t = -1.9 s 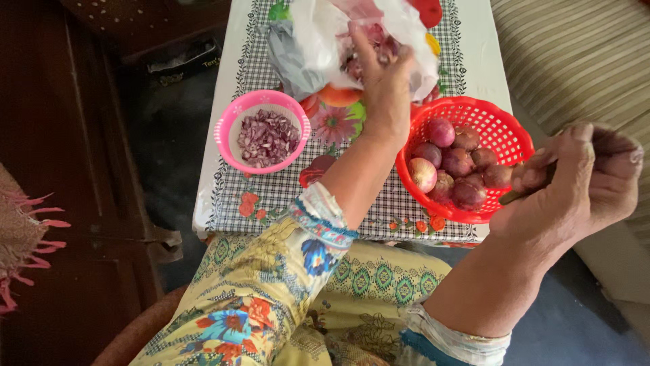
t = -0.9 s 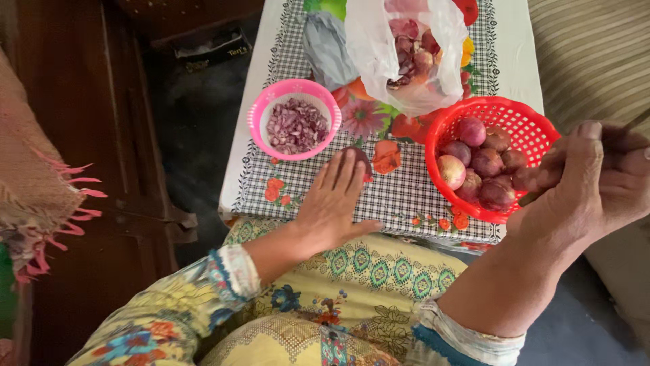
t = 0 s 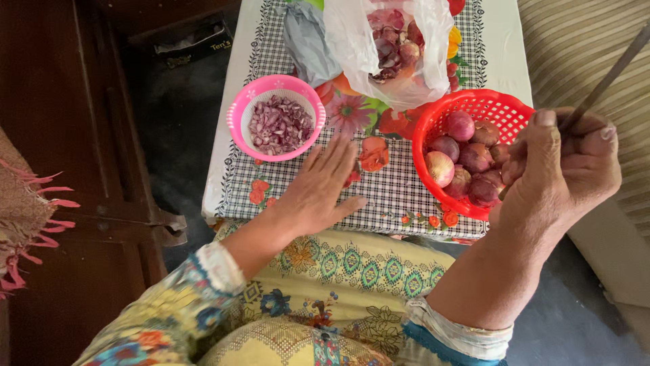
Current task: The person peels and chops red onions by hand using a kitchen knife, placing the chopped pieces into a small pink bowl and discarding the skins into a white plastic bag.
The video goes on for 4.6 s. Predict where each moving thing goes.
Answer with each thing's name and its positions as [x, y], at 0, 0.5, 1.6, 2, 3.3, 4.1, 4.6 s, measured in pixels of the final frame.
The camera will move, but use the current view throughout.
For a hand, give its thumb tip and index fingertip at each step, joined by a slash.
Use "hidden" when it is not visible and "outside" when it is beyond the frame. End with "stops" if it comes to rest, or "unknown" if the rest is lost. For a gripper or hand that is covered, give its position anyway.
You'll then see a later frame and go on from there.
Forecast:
kitchen knife: [584, 108] [569, 97] [518, 97] [517, 97] [447, 149] [441, 150] [453, 133]
pale-skinned red onion: [438, 169] [438, 169] [438, 169] [438, 169] [438, 169] [424, 153] [416, 143]
white plastic bag: [389, 46] [389, 46] [389, 46] [389, 46] [380, 36] [416, 34] [401, 38]
left hand: [364, 200]/[351, 144] [402, 188]/[381, 128] [377, 182]/[388, 165] [347, 182]/[355, 152] [403, 41]/outside [469, 70]/[467, 58] [398, 149]/[402, 103]
right hand: [545, 117]/[549, 129] [529, 113]/[535, 122] [489, 113]/[496, 121] [488, 116]/[491, 121] [428, 166]/[453, 163] [434, 165]/[453, 150] [444, 141]/[443, 123]

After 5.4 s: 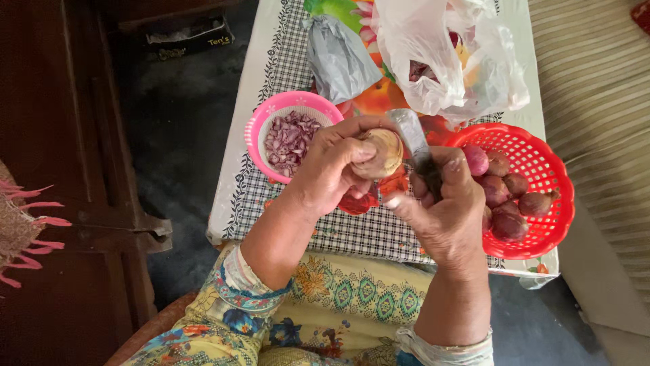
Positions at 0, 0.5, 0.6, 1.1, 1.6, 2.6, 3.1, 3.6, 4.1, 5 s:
kitchen knife: [420, 150] [410, 151] [409, 148] [393, 143] [378, 142] [490, 171] [517, 137] [497, 128] [482, 138] [457, 154]
pale-skinned red onion: [379, 154] [378, 159] [377, 158] [373, 149] [369, 140] [387, 139] [382, 128] [392, 140] [404, 150] [380, 122]
left hand: [368, 148]/[393, 130] [373, 154]/[391, 145] [371, 153]/[390, 145] [369, 146]/[384, 120] [364, 139]/[381, 112] [380, 151]/[387, 114] [373, 138]/[380, 102] [388, 154]/[389, 117] [395, 163]/[409, 124] [367, 126]/[379, 95]
right hand: [388, 196]/[420, 159] [361, 189]/[413, 165] [364, 187]/[413, 164] [367, 173]/[385, 165] [375, 162]/[377, 164] [431, 168]/[445, 158] [474, 142]/[487, 148] [461, 127]/[470, 117] [434, 158]/[437, 129] [422, 173]/[426, 168]

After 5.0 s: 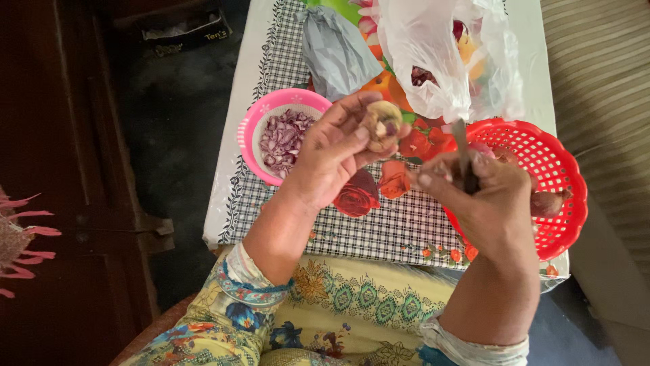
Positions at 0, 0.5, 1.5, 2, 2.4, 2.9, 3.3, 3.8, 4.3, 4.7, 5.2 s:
kitchen knife: [464, 158] [429, 126] [395, 151] [460, 140] [451, 135] [464, 117] [421, 115] [412, 125] [417, 127] [415, 128] [430, 127]
pale-skinned red onion: [382, 125] [381, 132] [367, 175] [377, 147] [385, 149] [386, 140] [387, 134] [380, 134] [383, 141] [379, 136] [365, 133]
left hand: [367, 128]/[380, 94] [369, 142]/[377, 94] [347, 204]/[373, 153] [378, 178]/[381, 101] [390, 169]/[392, 112] [377, 164]/[387, 109] [375, 149]/[382, 107] [374, 154]/[382, 107] [376, 159]/[381, 114] [375, 142]/[381, 116] [359, 137]/[370, 117]
right hand: [426, 177]/[430, 171] [439, 145]/[432, 135] [363, 215]/[384, 160] [406, 184]/[436, 136] [398, 160]/[415, 134] [408, 146]/[428, 128] [392, 150]/[399, 131] [390, 148]/[398, 127] [388, 150]/[394, 129] [385, 147]/[390, 133] [390, 146]/[398, 142]

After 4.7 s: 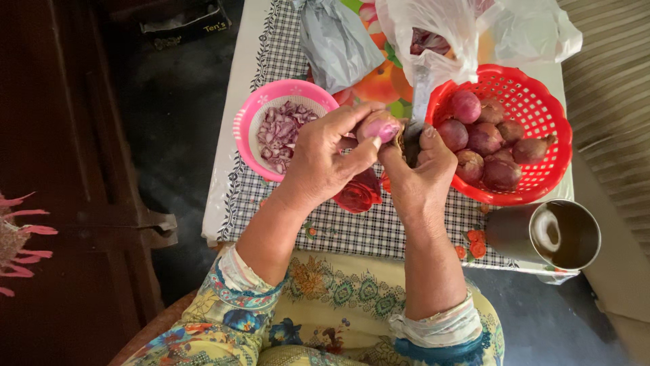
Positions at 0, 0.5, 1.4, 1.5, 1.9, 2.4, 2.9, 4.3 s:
kitchen knife: [416, 120] [432, 119] [442, 124] [441, 124] [422, 132] [463, 123] [445, 151] [457, 132]
pale-skinned red onion: [378, 129] [364, 126] [371, 149] [370, 149] [367, 108] [378, 124] [379, 152] [387, 161]
left hand: [374, 135]/[380, 107] [358, 131]/[369, 110] [352, 127]/[390, 142] [350, 124]/[388, 134] [372, 131]/[366, 81] [371, 144]/[378, 100] [370, 153]/[389, 127] [375, 172]/[394, 139]
right hand: [385, 141]/[390, 126] [390, 138]/[399, 134] [412, 167]/[406, 151] [409, 167]/[405, 151] [387, 157]/[389, 136] [416, 142]/[422, 122] [405, 165]/[412, 143] [421, 141]/[418, 136]

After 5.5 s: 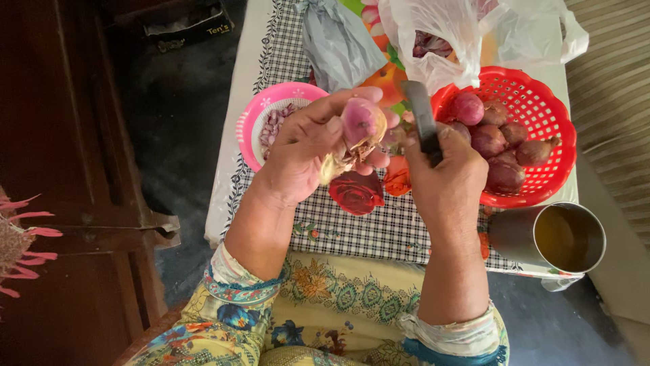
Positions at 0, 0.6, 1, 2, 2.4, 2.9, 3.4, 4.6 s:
kitchen knife: [425, 124] [413, 137] [388, 151] [368, 147] [407, 142] [378, 136] [359, 142] [384, 136]
pale-skinned red onion: [363, 123] [359, 161] [360, 173] [366, 141] [376, 150] [358, 159] [352, 158] [364, 152]
left hand: [333, 123]/[369, 100] [345, 134]/[373, 141] [353, 133]/[365, 156] [346, 104]/[377, 116] [353, 133]/[383, 119] [356, 144]/[371, 141] [348, 138]/[356, 145] [358, 163]/[378, 120]
right hand: [410, 140]/[422, 127] [405, 172]/[408, 144] [349, 202]/[393, 169] [364, 163]/[375, 150] [368, 192]/[400, 148] [338, 190]/[394, 157] [334, 180]/[366, 161] [368, 171]/[388, 144]

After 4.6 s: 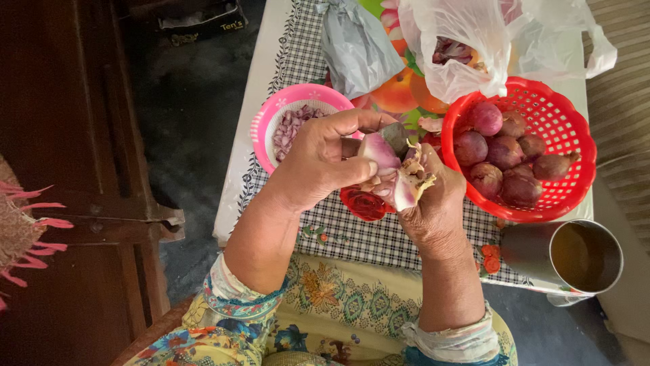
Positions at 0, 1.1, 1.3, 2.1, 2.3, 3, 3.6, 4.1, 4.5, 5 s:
kitchen knife: [398, 140] [393, 152] [384, 155] [396, 149] [402, 161] [431, 141] [398, 163] [392, 171] [426, 145] [429, 131]
pale-skinned red onion: [378, 156] [360, 127] [366, 138] [364, 149] [366, 136] [389, 137] [377, 186] [388, 160] [400, 162] [407, 144]
left hand: [371, 166]/[393, 124] [352, 141]/[364, 102] [351, 153]/[371, 104] [345, 147]/[377, 120] [363, 160]/[380, 113] [384, 162]/[387, 111] [359, 196]/[387, 161] [368, 177]/[393, 137] [378, 164]/[407, 129] [391, 157]/[410, 117]
right hand: [381, 175]/[401, 148] [415, 142]/[382, 183] [425, 139]/[370, 175] [406, 162]/[383, 152] [384, 166]/[392, 142] [401, 154]/[409, 135] [359, 218]/[404, 161] [361, 194]/[410, 165] [384, 194]/[429, 155] [424, 170]/[413, 154]

